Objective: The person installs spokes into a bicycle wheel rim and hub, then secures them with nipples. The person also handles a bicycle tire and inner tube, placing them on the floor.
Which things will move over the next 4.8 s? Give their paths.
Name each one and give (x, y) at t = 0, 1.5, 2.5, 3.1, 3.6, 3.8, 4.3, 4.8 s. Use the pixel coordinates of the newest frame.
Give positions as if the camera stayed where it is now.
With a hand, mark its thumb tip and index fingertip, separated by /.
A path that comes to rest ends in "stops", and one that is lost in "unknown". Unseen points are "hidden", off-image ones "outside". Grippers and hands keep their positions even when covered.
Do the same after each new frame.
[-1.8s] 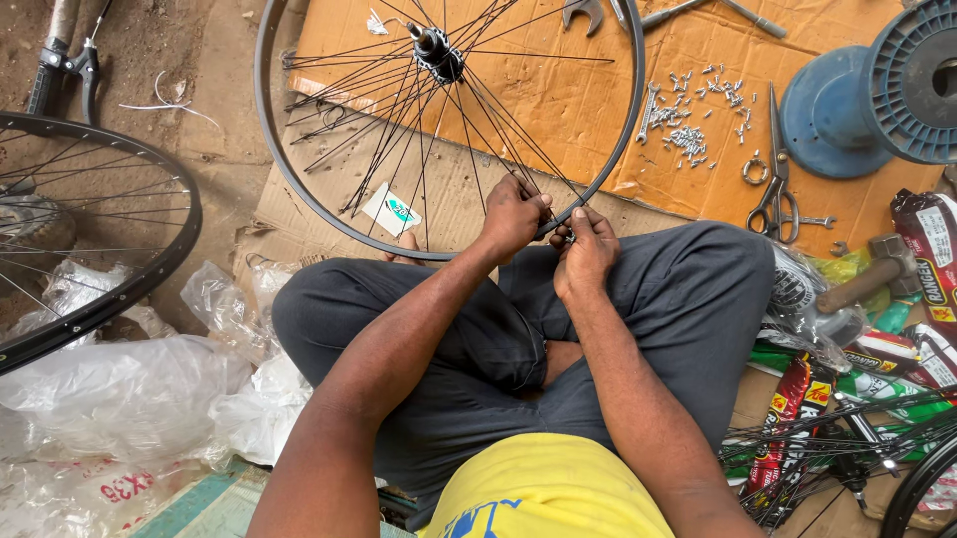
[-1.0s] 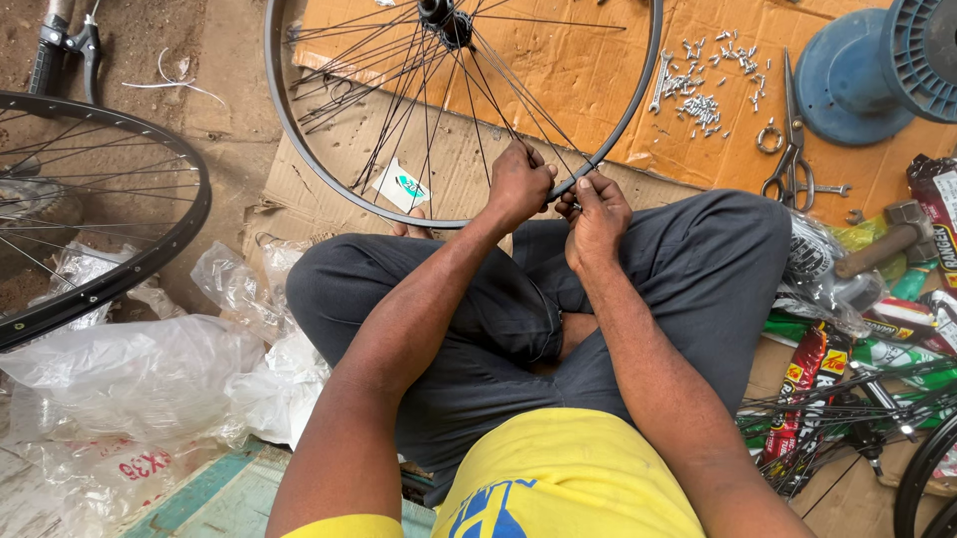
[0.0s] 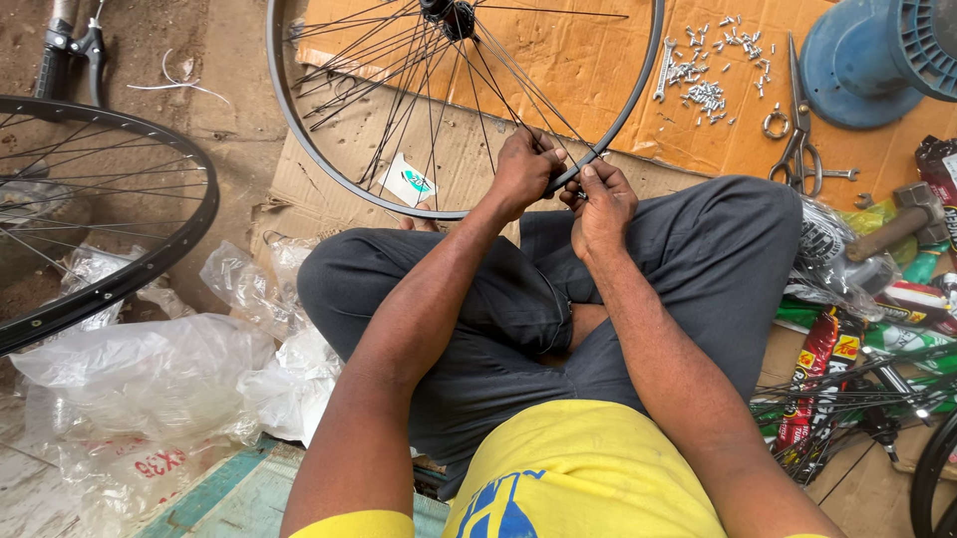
partly laced bicycle wheel with gray rim and black hub: (458, 22) (455, 16) (454, 19) (450, 14) (456, 3) (454, 13) (520, 75) (534, 79)
left hand: (564, 149)/(549, 150) (553, 143)/(541, 142) (554, 151)/(542, 156) (553, 150)/(540, 153) (546, 157)/(533, 156) (527, 164)/(518, 157) (502, 215)/(492, 202) (537, 234)/(528, 221)
right hand: (588, 169)/(587, 167) (565, 176)/(564, 169) (572, 174)/(564, 171) (569, 172)/(561, 171) (561, 178)/(560, 167) (590, 177)/(582, 178) (642, 226)/(639, 226) (693, 272)/(680, 273)

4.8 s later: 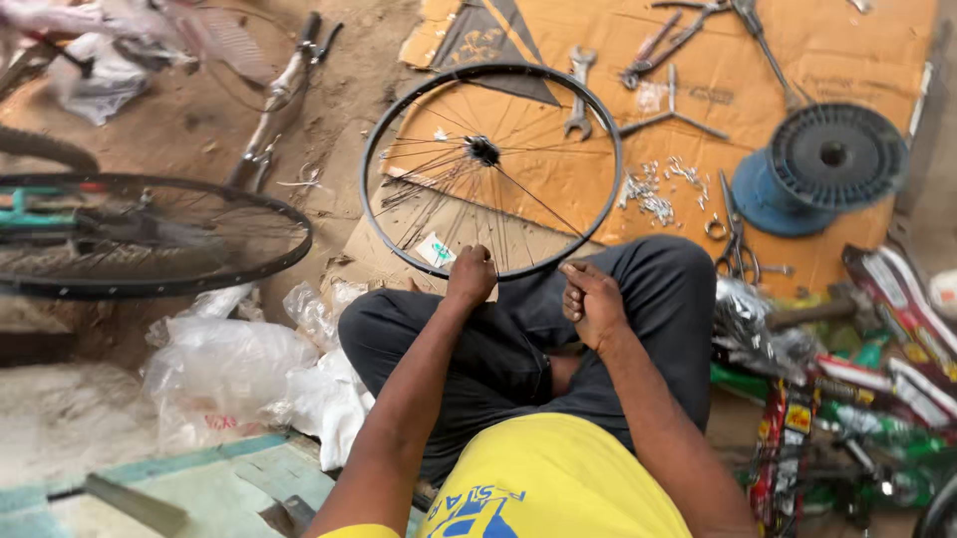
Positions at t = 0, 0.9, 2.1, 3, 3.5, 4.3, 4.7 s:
partly laced bicycle wheel with gray rim and black hub: (486, 158) (484, 156) (464, 145) (462, 140) (456, 138) (461, 141) (461, 147)
left hand: (484, 262)/(481, 255) (488, 258)/(480, 255) (462, 185)/(462, 188) (463, 179)/(462, 181) (474, 178)/(476, 182) (483, 181)/(486, 187) (488, 180)/(489, 179)
right hand: (565, 267)/(559, 270) (547, 250)/(542, 249) (467, 181)/(474, 182) (521, 179)/(529, 179) (484, 167)/(496, 173) (515, 102)/(518, 107) (505, 211)/(513, 227)

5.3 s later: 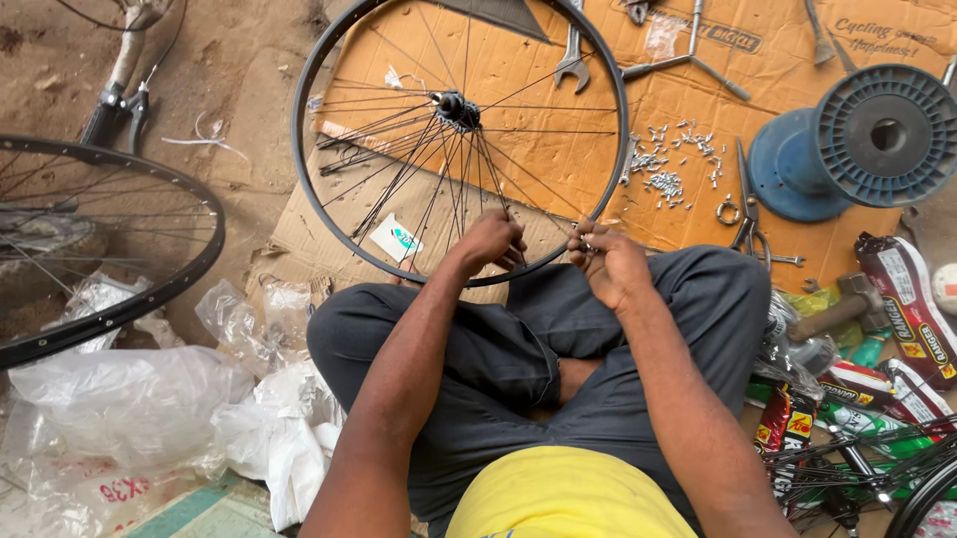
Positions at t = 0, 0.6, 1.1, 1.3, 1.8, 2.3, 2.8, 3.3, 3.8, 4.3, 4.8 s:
partly laced bicycle wheel with gray rim and black hub: (459, 118) (471, 118) (472, 98) (471, 96) (473, 115) (470, 105) (469, 100) (473, 98) (477, 96) (472, 96) (468, 100)
left hand: (523, 223)/(522, 233) (545, 236)/(536, 245) (549, 217)/(540, 223) (549, 214)/(540, 218) (560, 224)/(554, 238) (548, 206)/(538, 223) stops
right hand: (591, 229)/(584, 222) (612, 224)/(617, 214) (621, 224)/(617, 221) (584, 243)/(587, 237) (585, 234)/(582, 229) (591, 239)/(590, 233) (580, 240)/(590, 239) (574, 241)/(573, 243) (553, 245)/(552, 239) stops

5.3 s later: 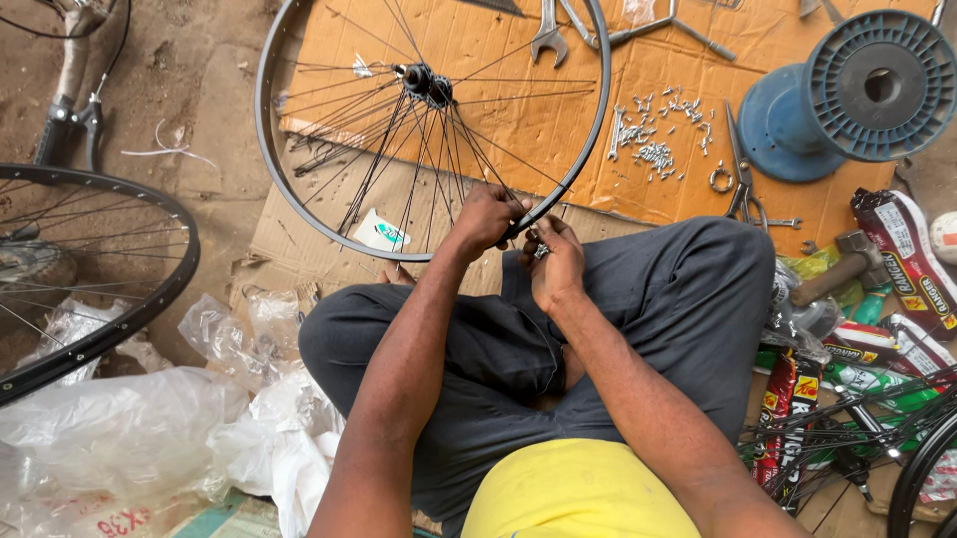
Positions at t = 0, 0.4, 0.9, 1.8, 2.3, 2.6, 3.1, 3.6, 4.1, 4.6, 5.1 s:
left hand: (529, 199)/(518, 217) (531, 200)/(520, 218) (528, 199)/(516, 217) (521, 208)/(506, 218) (557, 335)/(546, 303) (498, 228)/(482, 219) (532, 242)/(520, 228) (489, 260)/(485, 256) (525, 208)/(523, 190) (542, 192)/(541, 197) (525, 205)/(520, 214)
right hand: (544, 224)/(540, 221) (542, 229)/(541, 217) (540, 226)/(537, 218) (529, 237)/(526, 226) (527, 239)/(523, 240) (526, 229)/(522, 230) (532, 232)/(525, 235) (597, 199)/(597, 191) (584, 192)/(586, 193) (580, 192)/(581, 194) (577, 196)/(577, 198)

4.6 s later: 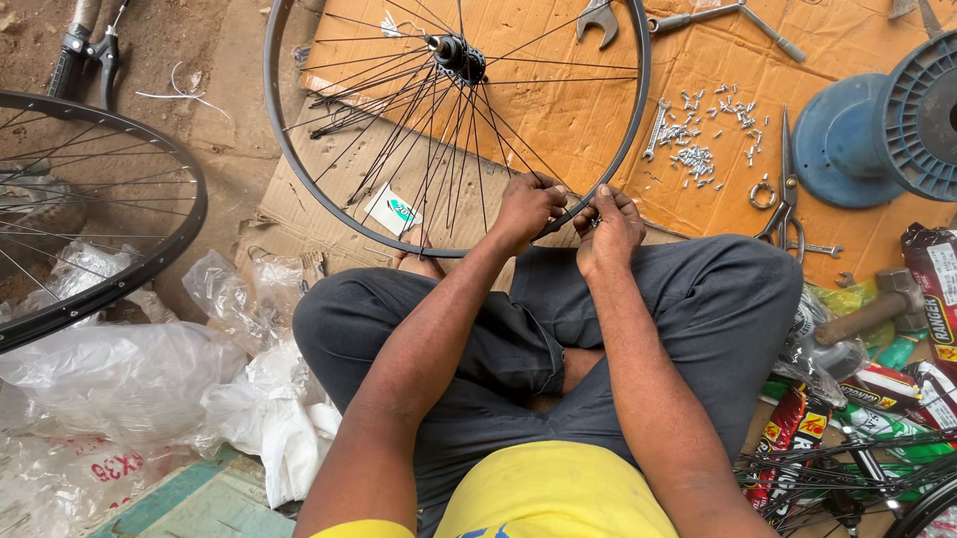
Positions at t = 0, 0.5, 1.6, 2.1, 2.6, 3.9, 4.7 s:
left hand: (562, 184)/(561, 189) (543, 195)/(537, 204) (550, 200)/(546, 203) (549, 193)/(542, 189) (551, 191)/(543, 191) (557, 189)/(546, 193) (554, 193)/(548, 197)
right hand: (603, 189)/(604, 191) (599, 193)/(599, 195) (559, 224)/(559, 218) (563, 218)/(565, 211) (564, 216)/(565, 210) (576, 206)/(564, 207) (576, 210)/(571, 205)

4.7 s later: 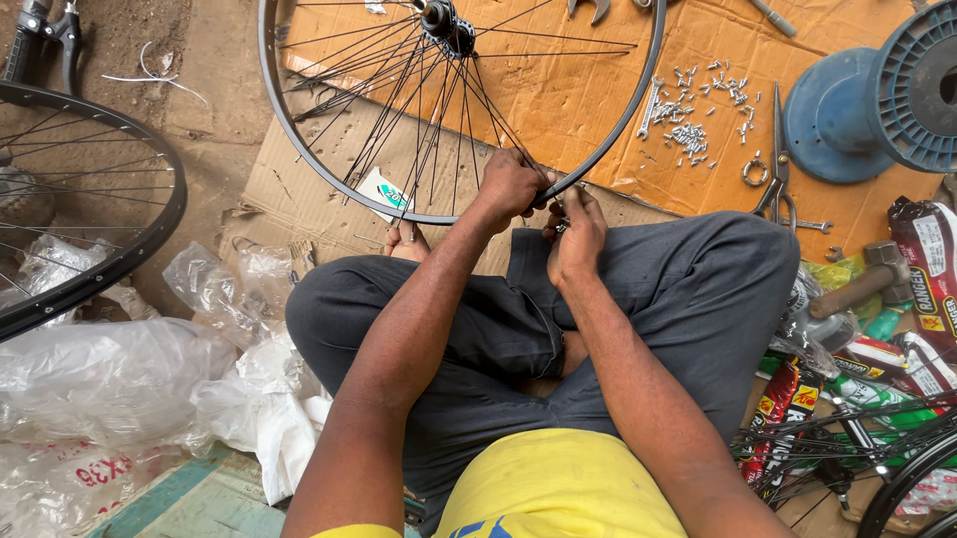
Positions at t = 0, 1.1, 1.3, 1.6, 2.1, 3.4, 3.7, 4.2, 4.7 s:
partly laced bicycle wheel with gray rim and black hub: (456, 36) (451, 36) (457, 35) (460, 33) (455, 8) (419, 25) (414, 14) (408, 21) (416, 32)
left hand: (545, 176)/(539, 180) (314, 96)/(312, 59) (346, 99)/(336, 54) (352, 89)/(350, 81) outside (470, 133)/(444, 138) (465, 135)/(456, 138) (453, 105)/(446, 112) (449, 95)/(446, 114)
right hand: (568, 193)/(562, 188) (529, 213)/(531, 190) (533, 213)/(531, 188) (539, 207)/(534, 192) (475, 230)/(459, 218) (460, 81)/(451, 94) (425, 8)/(403, 60) (421, 47)/(400, 70) (459, 105)/(476, 126)

